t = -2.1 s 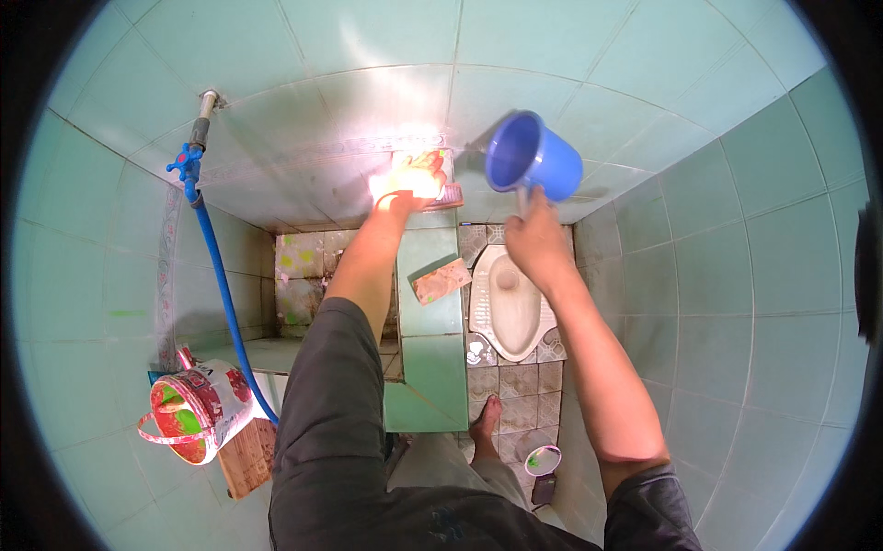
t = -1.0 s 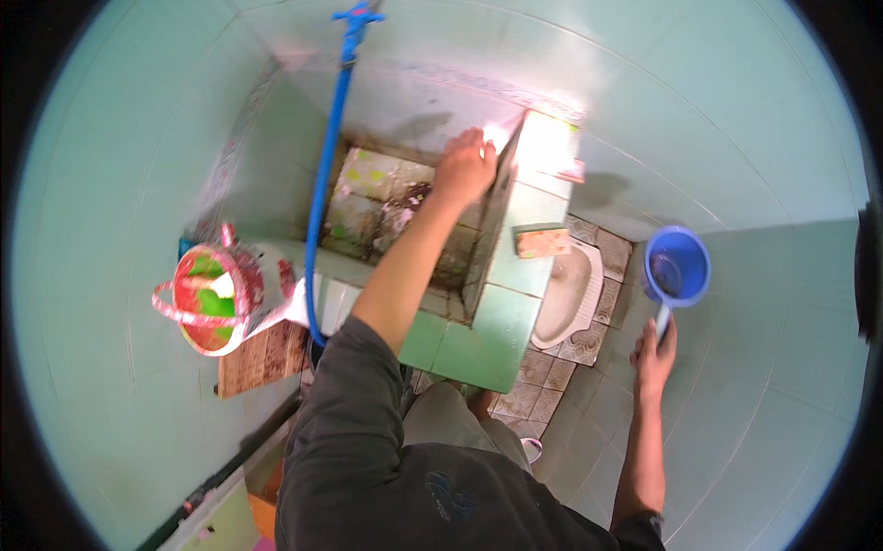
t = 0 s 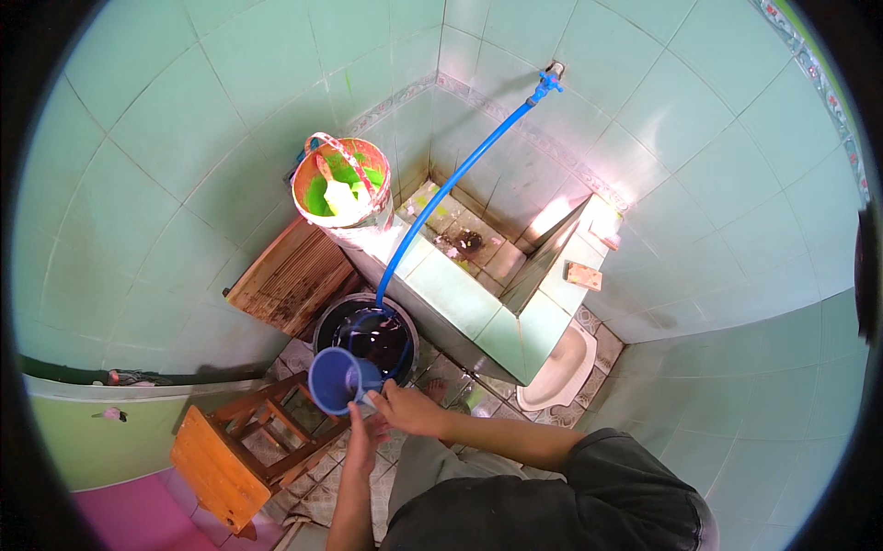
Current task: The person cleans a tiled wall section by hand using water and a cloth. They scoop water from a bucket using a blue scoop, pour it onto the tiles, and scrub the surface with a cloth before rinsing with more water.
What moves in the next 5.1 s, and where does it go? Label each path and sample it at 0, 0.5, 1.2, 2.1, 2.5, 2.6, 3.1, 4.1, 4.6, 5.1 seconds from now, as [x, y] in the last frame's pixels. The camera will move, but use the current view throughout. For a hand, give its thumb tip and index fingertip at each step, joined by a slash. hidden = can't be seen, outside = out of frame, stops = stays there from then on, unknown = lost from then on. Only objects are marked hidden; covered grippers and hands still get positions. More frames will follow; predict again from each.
blue plastic water scoop: [342, 380] [302, 387] [293, 408] [304, 408] [327, 397] [337, 388] [374, 331] [459, 401] [595, 389] [654, 281]
left hand: [353, 406]/[381, 408] [344, 396]/[358, 388] [332, 416]/[344, 408] [345, 417]/[356, 410] [363, 401]/[377, 395] [372, 387]/[387, 384] [353, 418]/[364, 425] [396, 344]/[397, 344] [561, 227]/[553, 225] [593, 210]/[588, 206]
right hand: [373, 396]/[390, 395] [560, 83]/[577, 75] [564, 68]/[574, 84] [563, 63]/[572, 79] [442, 357]/[444, 354] [402, 390]/[404, 405] [387, 361]/[387, 350] [502, 430]/[491, 428] [616, 426]/[607, 435] [692, 309]/[687, 317]

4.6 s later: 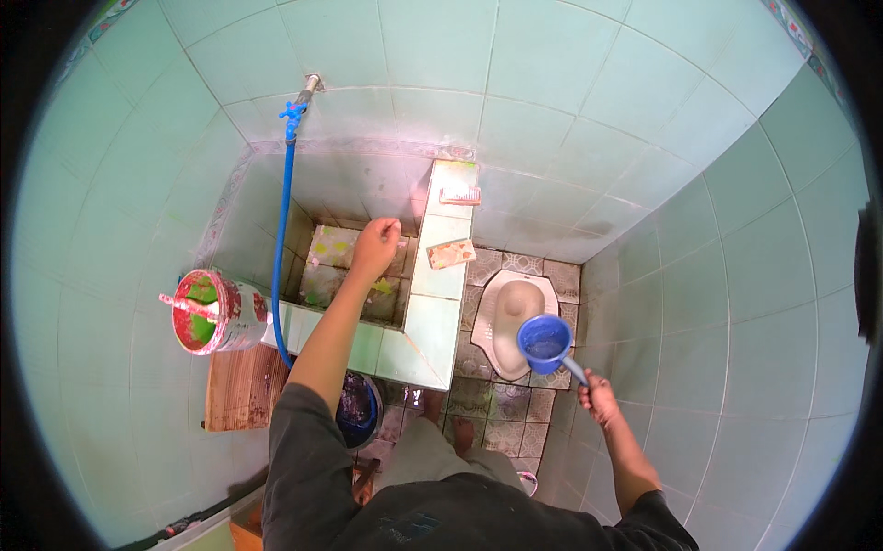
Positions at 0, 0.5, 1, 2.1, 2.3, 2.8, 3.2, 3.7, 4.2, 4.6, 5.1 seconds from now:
blue plastic water scoop: [545, 344] [538, 210] [535, 193] [557, 224] [543, 210] [518, 183] [567, 221] [571, 264] [564, 272] [538, 274] [485, 250]
orange rectangular sponge: [451, 253] [451, 253] [451, 253] [451, 253] [451, 253] [451, 253] [451, 253] [451, 253] [451, 253] [459, 252] [453, 230]
pink soap dish with soap: [459, 194] [459, 194] [459, 194] [459, 194] [459, 194] [459, 194] [459, 194] [461, 193] [454, 168] stops
left hand: [398, 224]/[395, 223] [439, 178]/[435, 175] [448, 173]/[453, 165] [473, 178]/[477, 178] [449, 173]/[454, 173] [454, 173]/[461, 173] [411, 199]/[405, 181] [449, 207]/[447, 189] [444, 179]/[440, 162] [465, 271]/[458, 236] [458, 250]/[466, 229]
right hand: [588, 369]/[583, 382] [597, 216]/[596, 227] [598, 196]/[600, 205] [616, 235]/[616, 246] [600, 209]/[600, 221] [581, 171]/[582, 182] [623, 225]/[622, 236] [625, 277]/[626, 289] [619, 292]/[619, 307] [597, 300]/[586, 316] [537, 280]/[538, 282]

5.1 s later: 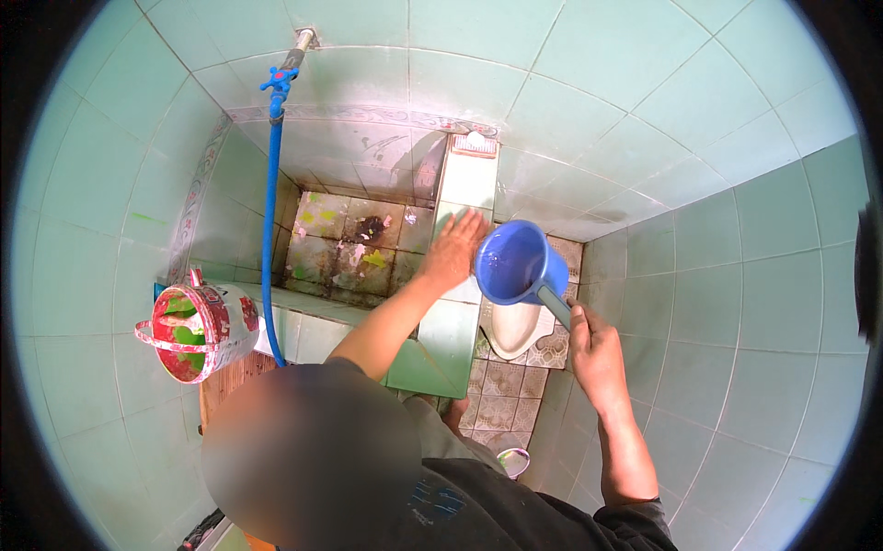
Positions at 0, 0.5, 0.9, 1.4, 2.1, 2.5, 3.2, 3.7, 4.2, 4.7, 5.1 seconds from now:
blue plastic water scoop: [520, 264] [542, 298] [563, 329] [563, 332] [509, 357] [486, 371] [450, 367] [512, 366] [528, 369] [575, 324] [570, 289]
orange rectangular sponge: [472, 223] [468, 215] [474, 251] [469, 280] [403, 348] [386, 335] [350, 330] [434, 348] [468, 312] [475, 189] [470, 291]
left hand: [475, 243]/[484, 220] [466, 227]/[480, 205] [471, 253]/[483, 232] [463, 285]/[479, 267] [409, 363]/[403, 340] [393, 347]/[378, 326] [362, 339]/[345, 321] [439, 359]/[439, 335] [463, 324]/[474, 297] [472, 206]/[482, 182] [466, 301]/[478, 275]
right hand: [580, 310]/[574, 304] [605, 344]/[590, 343] [613, 372]/[599, 370] [610, 376]/[596, 374] [560, 397]/[557, 378] [540, 412]/[539, 394] [512, 424]/[516, 402] [562, 429]/[566, 409] [573, 435]/[578, 416] [614, 388]/[612, 378] [613, 347]/[610, 335]

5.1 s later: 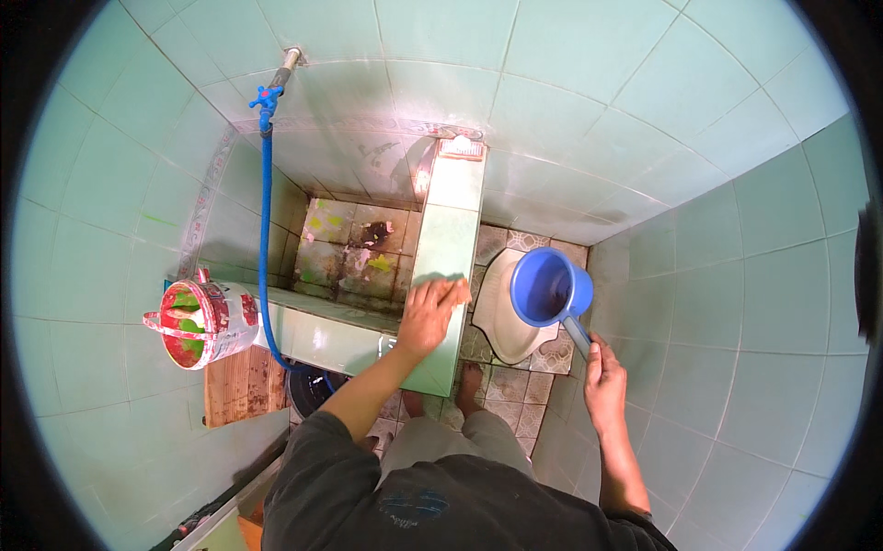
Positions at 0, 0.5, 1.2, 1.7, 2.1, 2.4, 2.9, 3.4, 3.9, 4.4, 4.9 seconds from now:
blue plastic water scoop: [550, 288] [527, 222] [457, 298] [460, 361] [498, 363] [530, 353] [566, 302] [542, 272] [547, 214] [540, 262] [453, 336]
orange rectangular sponge: [454, 292] [465, 182] [442, 320] [390, 339] [437, 361] [430, 364] [462, 260] [471, 245] [462, 249] [448, 230] [341, 325]
left hand: [451, 302]/[462, 276] [467, 197]/[468, 174] [443, 334]/[444, 309] [392, 352]/[386, 328] [438, 375]/[439, 353] [426, 373]/[432, 350] [462, 282]/[466, 256] [471, 260]/[478, 234] [465, 258]/[468, 231] [447, 247]/[449, 220] [350, 337]/[336, 316]
right hand: [596, 348]/[594, 336] [553, 290]/[558, 271] [492, 371]/[497, 346] [497, 430]/[504, 409] [534, 433]/[542, 411] [563, 422]/[569, 402] [597, 373]/[601, 353] [566, 356]/[571, 332] [576, 304]/[580, 282] [580, 344]/[575, 336] [512, 417]/[513, 388]

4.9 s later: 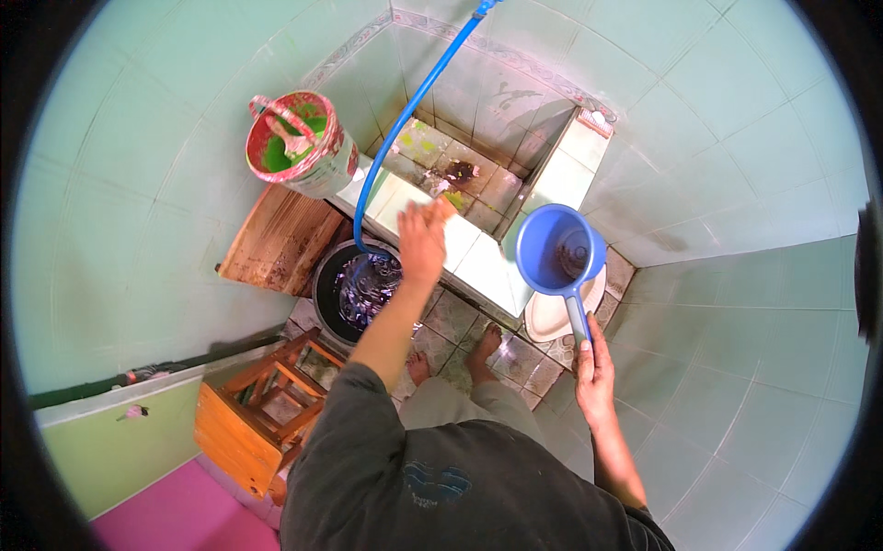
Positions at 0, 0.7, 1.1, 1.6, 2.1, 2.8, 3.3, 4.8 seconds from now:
blue plastic water scoop: [560, 251] [539, 287] [535, 276] [568, 291] [603, 302] [650, 263] [655, 251] [576, 267]
orange rectangular sponge: [440, 211] [458, 240] [486, 252] [450, 225] [519, 263] [595, 162] [579, 141] [457, 232]
left hand: [442, 226]/[440, 201] [469, 255]/[472, 229] [507, 274]/[503, 240] [458, 244]/[459, 213] [513, 279]/[530, 252] [584, 175]/[596, 159] [568, 154]/[575, 134] [457, 240]/[468, 217]
right hand: [585, 345]/[590, 320] [543, 384]/[559, 354] [529, 377]/[544, 348] [561, 381]/[579, 354] [589, 388]/[607, 365] [640, 339]/[653, 319] [646, 327]/[657, 307] [561, 351]/[577, 332]

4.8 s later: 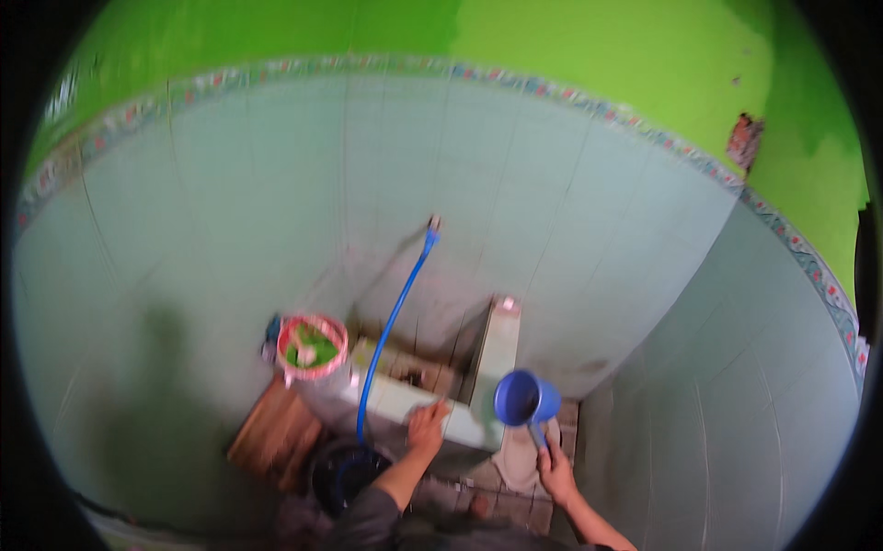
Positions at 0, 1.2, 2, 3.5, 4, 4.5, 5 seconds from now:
blue plastic water scoop: [526, 399] [500, 395] [511, 398] [588, 394] [595, 373] [591, 365] [584, 361]
red and white paint bucket with brush: [313, 351] [313, 351] [321, 355] [518, 344] [525, 351] [523, 355] [518, 360]
left hand: [436, 419]/[440, 400] [297, 378]/[303, 390] [302, 298]/[301, 308] [516, 294]/[512, 305] [540, 320]/[536, 326] [541, 334]/[537, 334] [486, 325]/[480, 334]
right hand: [540, 451]/[545, 439] [534, 440]/[533, 428] [544, 444]/[542, 433] [610, 434]/[608, 427] [621, 409]/[617, 403] [617, 401]/[614, 395] [612, 395]/[609, 391]

